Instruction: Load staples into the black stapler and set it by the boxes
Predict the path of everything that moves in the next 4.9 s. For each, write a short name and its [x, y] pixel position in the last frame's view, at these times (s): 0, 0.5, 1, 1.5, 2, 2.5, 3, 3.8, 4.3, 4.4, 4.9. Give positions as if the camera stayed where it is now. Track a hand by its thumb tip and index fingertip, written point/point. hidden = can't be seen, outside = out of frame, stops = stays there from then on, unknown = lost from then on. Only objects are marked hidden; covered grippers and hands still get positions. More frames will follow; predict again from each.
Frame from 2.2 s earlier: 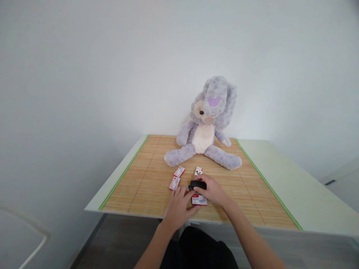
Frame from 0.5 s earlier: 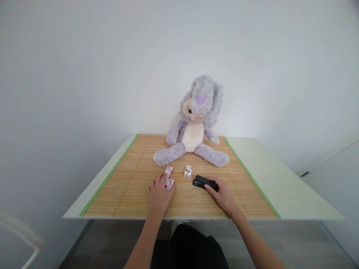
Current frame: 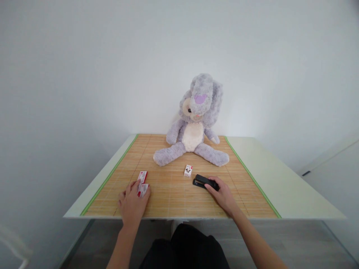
black stapler: [206, 182] [206, 183] [206, 182] [205, 182] [202, 181] [166, 185] [151, 187] stops
red and white staple box with a framed label: [145, 188] [133, 191] stops
small white box with a stapler picture: [188, 170] [188, 170] [173, 171] [148, 177] [145, 178] stops
left hand: [147, 187]/[141, 180] [168, 186]/[168, 175] [174, 177]/[177, 171] [146, 180]/[151, 175] [137, 182]/[136, 175] [141, 183]/[140, 176] [141, 183]/[141, 177] [139, 183]/[139, 177] [182, 193]/[178, 177] [186, 190]/[180, 173] [187, 189]/[181, 175]
right hand: [208, 185]/[208, 180] [208, 185]/[208, 180] [208, 185]/[208, 180] [208, 185]/[208, 180] [203, 186]/[203, 184] [168, 199]/[168, 189] [151, 203]/[154, 189] [152, 203]/[153, 189] [191, 189]/[193, 175] [195, 190]/[198, 175] [192, 192]/[197, 178]

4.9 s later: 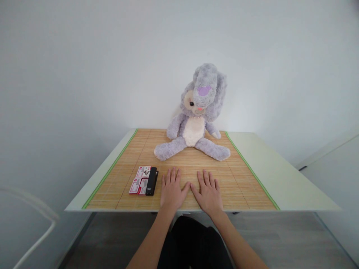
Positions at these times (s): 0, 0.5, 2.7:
left hand: [188, 183]/[182, 169] [188, 183]/[181, 170] [157, 235]/[152, 225]

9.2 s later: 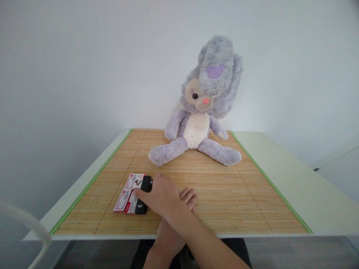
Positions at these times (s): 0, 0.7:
black stapler: [144, 194] [190, 185]
left hand: [190, 211]/[198, 196] [183, 205]/[186, 192]
right hand: [137, 190]/[153, 183] [193, 187]/[193, 185]

